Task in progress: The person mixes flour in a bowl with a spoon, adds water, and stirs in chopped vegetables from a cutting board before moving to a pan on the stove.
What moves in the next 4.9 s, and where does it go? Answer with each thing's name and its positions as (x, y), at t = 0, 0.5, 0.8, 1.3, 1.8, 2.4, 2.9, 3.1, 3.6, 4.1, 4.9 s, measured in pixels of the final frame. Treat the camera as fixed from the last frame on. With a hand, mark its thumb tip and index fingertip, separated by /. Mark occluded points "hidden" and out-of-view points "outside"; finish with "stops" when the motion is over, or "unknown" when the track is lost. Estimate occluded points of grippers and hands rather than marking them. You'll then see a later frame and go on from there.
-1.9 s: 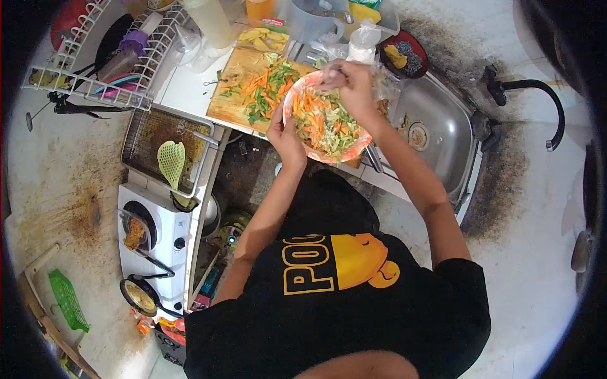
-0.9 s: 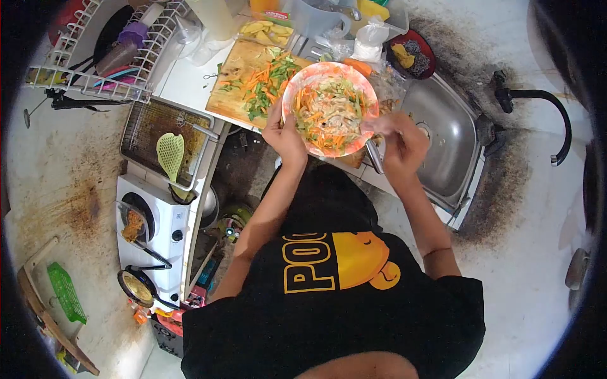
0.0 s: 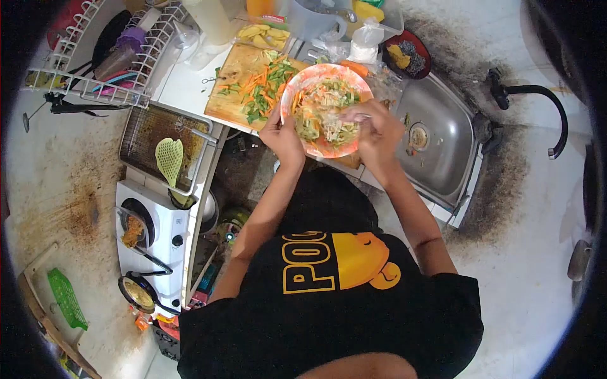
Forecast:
metal spoon: (340, 117) (342, 119) (351, 130) (353, 92) (340, 137) (333, 136) (343, 109) (360, 100) (341, 115) (342, 94) (359, 103)
left hand: (291, 115)/(282, 96) (290, 118)/(279, 99) (292, 120)/(285, 99) (290, 113)/(286, 98) (283, 109)/(291, 99) stops
right hand: (362, 118)/(350, 109) (373, 131)/(362, 124) (368, 128)/(360, 124) (377, 103)/(376, 101) (372, 150)/(365, 137) (352, 145)/(352, 139) (358, 111)/(362, 108) (382, 107)/(385, 104) (366, 131)/(364, 127) (357, 104)/(356, 101) (378, 116)/(379, 115)

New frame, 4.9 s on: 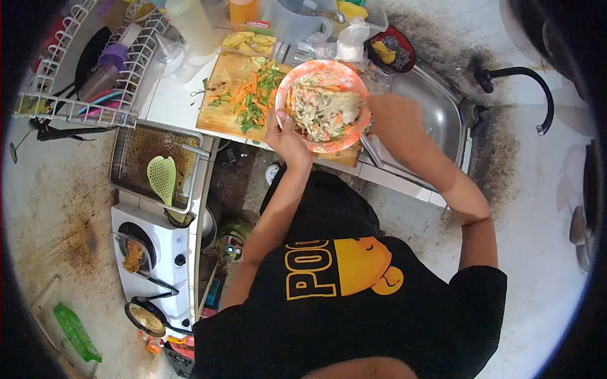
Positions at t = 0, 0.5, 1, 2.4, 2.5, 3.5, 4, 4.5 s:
metal spoon: (355, 102) (345, 125) (347, 75) (333, 127) (330, 115) (354, 98) (318, 78) (366, 129)
right hand: (374, 113)/(375, 113) (367, 128)/(365, 127) (364, 72)/(366, 72) (357, 130)/(363, 126) (342, 117)/(347, 113) (374, 102)/(375, 96) (344, 79)/(334, 74) (395, 145)/(386, 133)

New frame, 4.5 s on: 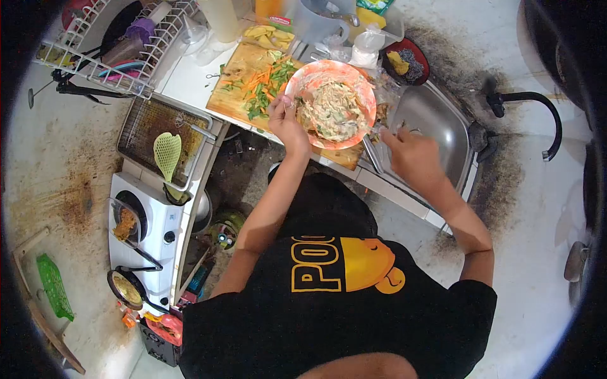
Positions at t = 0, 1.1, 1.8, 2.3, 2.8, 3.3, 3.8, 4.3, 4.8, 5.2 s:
metal spoon: (365, 129) (350, 88) (346, 129) (341, 91) (346, 96) (352, 101) (338, 107) (355, 106) (350, 90) (338, 130)
right hand: (393, 149)/(385, 135) (369, 89)/(368, 86) (350, 137)/(361, 134) (353, 90)/(359, 97) (358, 102)/(363, 98) (363, 111)/(368, 105) (351, 110)/(346, 106) (373, 118)/(376, 113) (378, 108)/(379, 106) (348, 136)/(354, 134)

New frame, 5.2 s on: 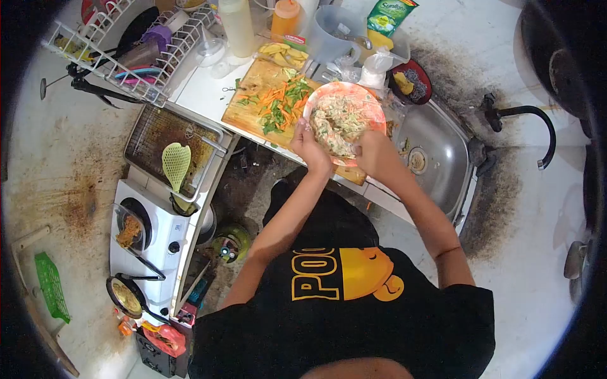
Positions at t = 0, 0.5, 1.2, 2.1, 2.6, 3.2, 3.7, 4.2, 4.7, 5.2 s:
metal spoon: (351, 147) (357, 138) (350, 149) (366, 140) hidden hidden hidden hidden hidden hidden
yellow cooking oil pouch: hidden hidden hidden hidden hidden (152, 325) (152, 325) (149, 324) (146, 359) (138, 331)
left hand: (301, 120)/(313, 115) (298, 118)/(312, 115) (298, 113)/(311, 114) (269, 116)/(279, 100) (243, 233)/(238, 219) (231, 370)/(224, 364) outside outside (162, 363)/(149, 364) (146, 341)/(138, 333)
right hand: (360, 152)/(365, 150) (377, 147)/(373, 145) (356, 164)/(350, 149) (371, 146)/(372, 131) (303, 193)/(309, 186) (202, 332)/(204, 333) (179, 355)/(183, 352) (153, 331)/(154, 327) (139, 363)/(143, 363) (121, 325)/(125, 327)

